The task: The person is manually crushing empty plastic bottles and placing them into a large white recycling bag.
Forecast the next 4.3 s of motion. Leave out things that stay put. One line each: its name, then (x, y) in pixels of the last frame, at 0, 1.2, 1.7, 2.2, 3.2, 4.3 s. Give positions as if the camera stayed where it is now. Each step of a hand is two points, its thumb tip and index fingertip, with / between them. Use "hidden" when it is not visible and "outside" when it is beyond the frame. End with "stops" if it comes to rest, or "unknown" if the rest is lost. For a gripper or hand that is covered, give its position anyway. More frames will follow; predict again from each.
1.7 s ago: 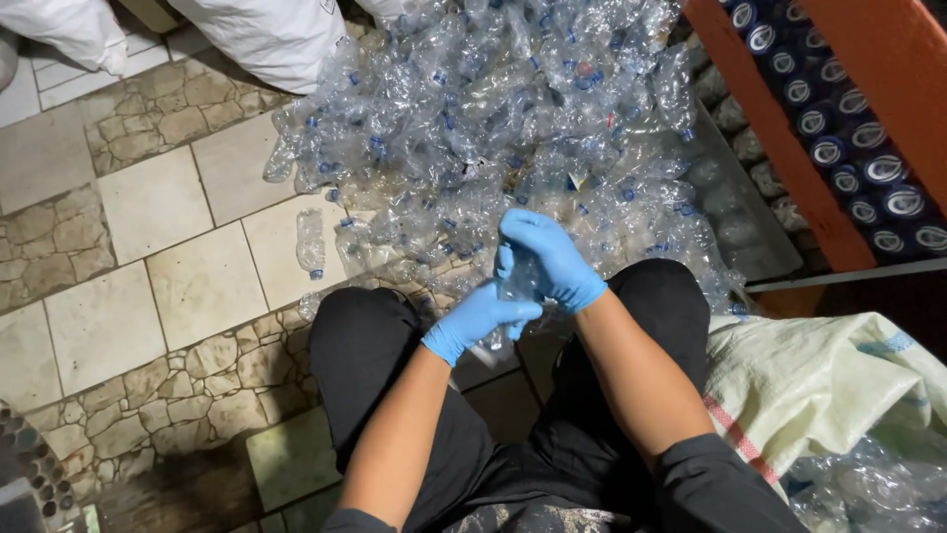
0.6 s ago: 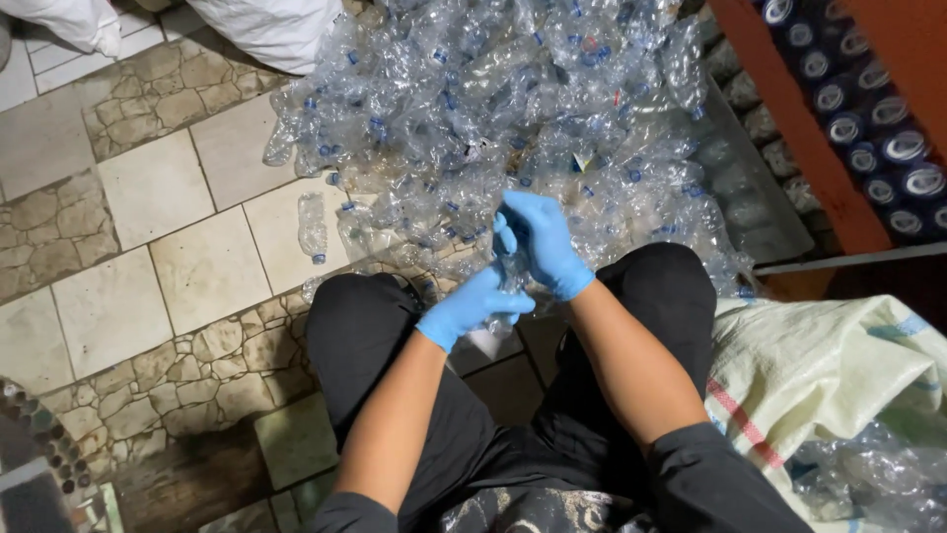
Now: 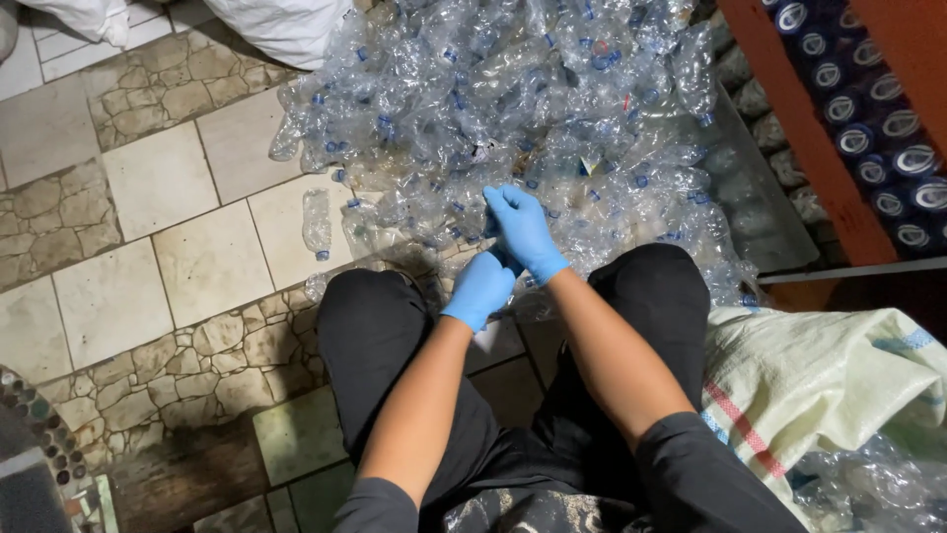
clear plastic bottle: (503, 252) (504, 238) (722, 245) outside (877, 424) hidden
left hand: (515, 274)/(516, 288) (510, 269)/(513, 269) (571, 288)/(567, 262) (527, 289)/(524, 272) (516, 291)/(508, 276) (457, 204)/(449, 191)
right hand: (488, 190)/(489, 213) (484, 233)/(490, 215) (720, 230)/(751, 202) outside (868, 465)/(920, 439) (523, 322)/(528, 305)

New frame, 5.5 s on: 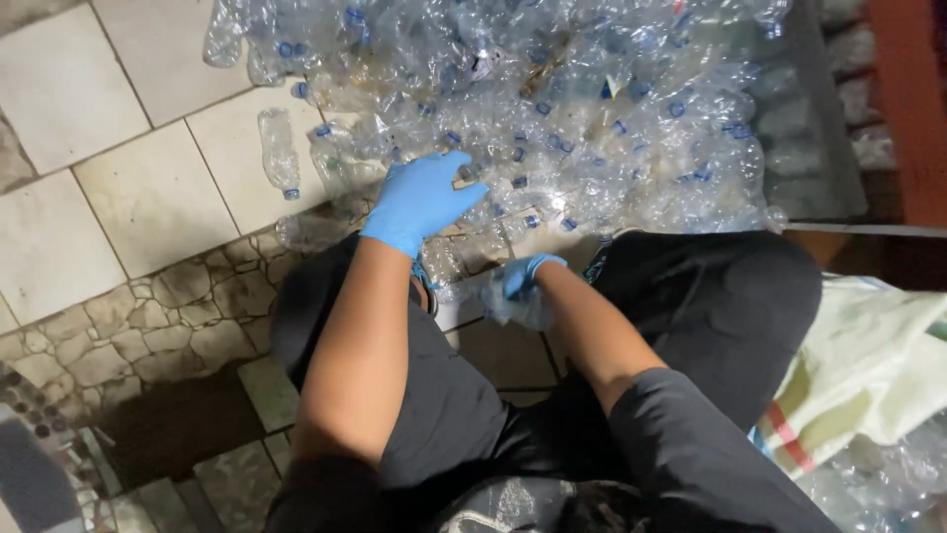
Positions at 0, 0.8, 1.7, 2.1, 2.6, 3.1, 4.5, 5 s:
clear plastic bottle with blue neck ring: (515, 301) (566, 133) (576, 145) (541, 109) (544, 95) (477, 190) (505, 204) (554, 202)
blue plastic bottle label: hidden hidden (552, 222) (552, 211) (540, 199) (523, 249) hidden (528, 210)
left hand: (482, 183)/(462, 164) (550, 184)/(543, 189) (559, 207)/(563, 202) (561, 196)/(557, 189) (528, 170)/(535, 180) (488, 147)/(459, 126) (534, 179)/(527, 155) (534, 189)/(530, 212)
right hand: (508, 300)/(507, 300) (585, 128)/(590, 109) (605, 97)/(606, 94) (559, 152)/(558, 128) (541, 168)/(547, 133) (510, 241)/(520, 244) (518, 191)/(512, 189) (563, 149)/(557, 132)

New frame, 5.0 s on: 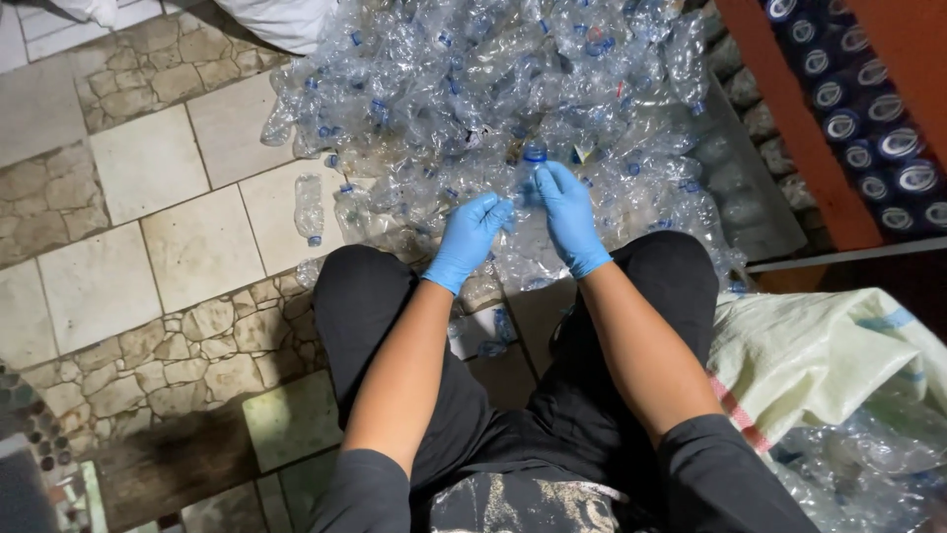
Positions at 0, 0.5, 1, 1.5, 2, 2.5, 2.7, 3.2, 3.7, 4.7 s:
clear plastic bottle with blue neck ring: (525, 215) (541, 187) (523, 178) (493, 183) (485, 159) (515, 136) (544, 165) (559, 205) (555, 205) (536, 214)
blue plastic bottle label: (506, 222) (528, 256) (508, 235) (490, 209) (496, 222) (512, 224) (518, 256) (517, 271) hidden hidden
left hand: (509, 204)/(509, 226) (530, 239)/(533, 258) (506, 212)/(511, 227) (479, 191)/(488, 209) (478, 188)/(487, 210) (504, 200)/(511, 232) (521, 221)/(519, 256) (534, 251)/(513, 283) (532, 242)/(533, 249) (543, 254)/(520, 227)
right hand: (528, 173)/(524, 165) (564, 148)/(562, 146) (516, 179)/(519, 165) (495, 213)/(498, 194) (499, 222)/(506, 218) (515, 200)/(516, 208) (539, 170)/(533, 161) (559, 162)/(563, 150) (573, 162)/(560, 142) (523, 166)/(546, 173)

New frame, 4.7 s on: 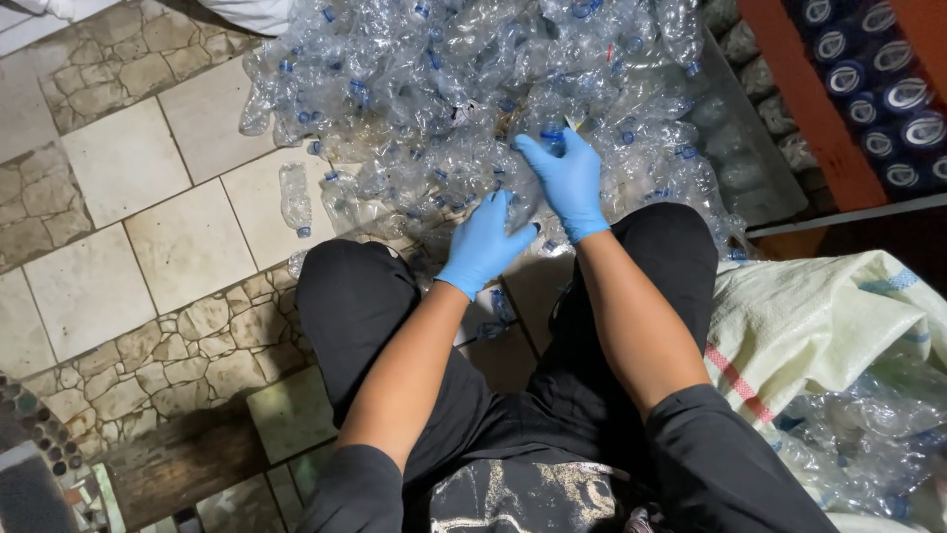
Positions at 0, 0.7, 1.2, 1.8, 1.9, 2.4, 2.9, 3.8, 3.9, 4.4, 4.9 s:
clear plastic bottle with blue neck ring: (530, 190) (539, 197) (528, 193) (545, 212) (538, 208) (520, 199) (527, 220) (510, 199) stops
left hand: (539, 231)/(514, 205) (562, 239)/(538, 213) (542, 233)/(532, 233) (563, 258)/(553, 264) (559, 246)/(554, 245) (516, 212)/(494, 174) (542, 236)/(551, 235) (539, 243)/(537, 234) (545, 240)/(544, 231) (541, 230)/(542, 219) (534, 234)/(531, 215)
right hand: (515, 140)/(539, 146) (556, 120)/(542, 141) (543, 133)/(521, 151) (559, 133)/(540, 159) (546, 129)/(527, 159) (534, 126)/(518, 161) (556, 138)/(501, 157) (515, 133)/(504, 166) (515, 133)/(504, 166) (515, 141)/(504, 154) (511, 221)/(499, 191)

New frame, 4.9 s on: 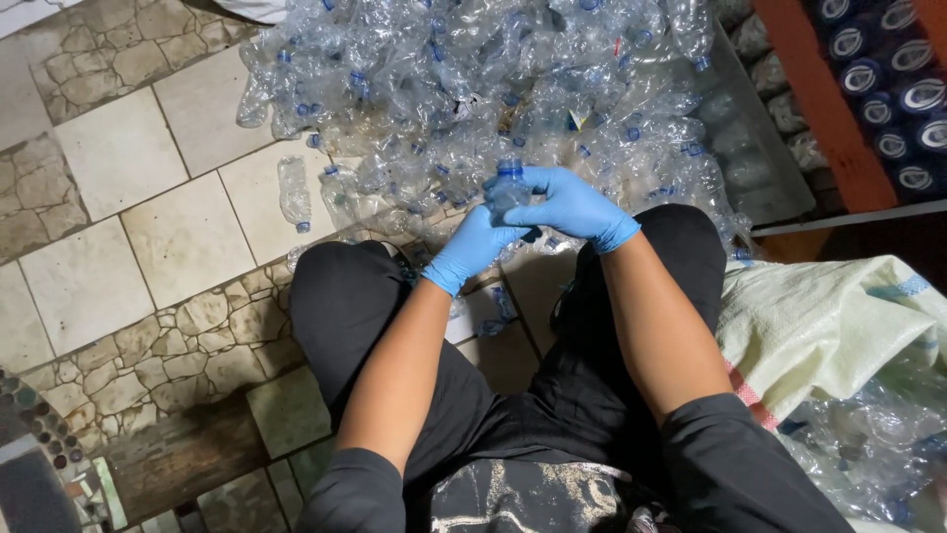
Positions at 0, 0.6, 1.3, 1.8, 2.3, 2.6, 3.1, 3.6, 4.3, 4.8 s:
clear plastic bottle with blue neck ring: (511, 201) (576, 122) outside (932, 406) hidden hidden hidden hidden hidden hidden
clear plastic bottle with blue neck ring: hidden hidden hidden hidden hidden hidden hidden (588, 173) (512, 107) (500, 145)
left hand: (532, 235)/(530, 215) (488, 228)/(501, 233) (508, 251)/(536, 239) (507, 255)/(522, 238) (518, 246)/(523, 229) (502, 195)/(510, 168) (469, 190)/(473, 174) (476, 189)/(472, 178) (504, 153)/(464, 100) (516, 222)/(525, 178)
right hand: (509, 222)/(497, 192) (572, 120)/(579, 94) outside outside outside (855, 200)/(882, 150) (603, 168)/(616, 143) (609, 170)/(601, 150) (524, 106)/(538, 119) (523, 121)/(550, 49)

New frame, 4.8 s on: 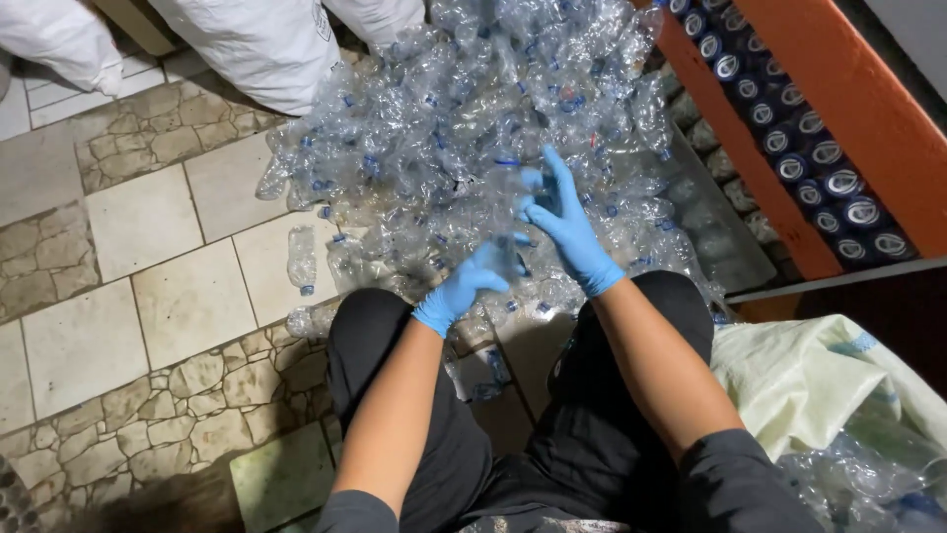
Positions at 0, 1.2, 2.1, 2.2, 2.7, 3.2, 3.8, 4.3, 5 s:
clear plastic bottle with blue neck ring: (500, 219) (503, 231) (533, 284) (535, 282) (522, 256) (508, 262) (541, 309) (549, 271) (515, 264)
left hand: (513, 288)/(521, 249) (522, 252)/(462, 204) (527, 292)/(551, 311) (531, 294)/(547, 309) (540, 284)/(532, 266) (512, 285)/(509, 297) (548, 318)/(545, 311) (556, 315)/(564, 304) (510, 294)/(510, 294)
right hand: (522, 200)/(544, 143) (492, 200)/(518, 186) (547, 247)/(513, 238) (540, 231)/(522, 232) (502, 210)/(506, 218) (490, 234)/(503, 239) (533, 249)/(509, 260) (559, 189)/(538, 216) (504, 203)/(513, 229)

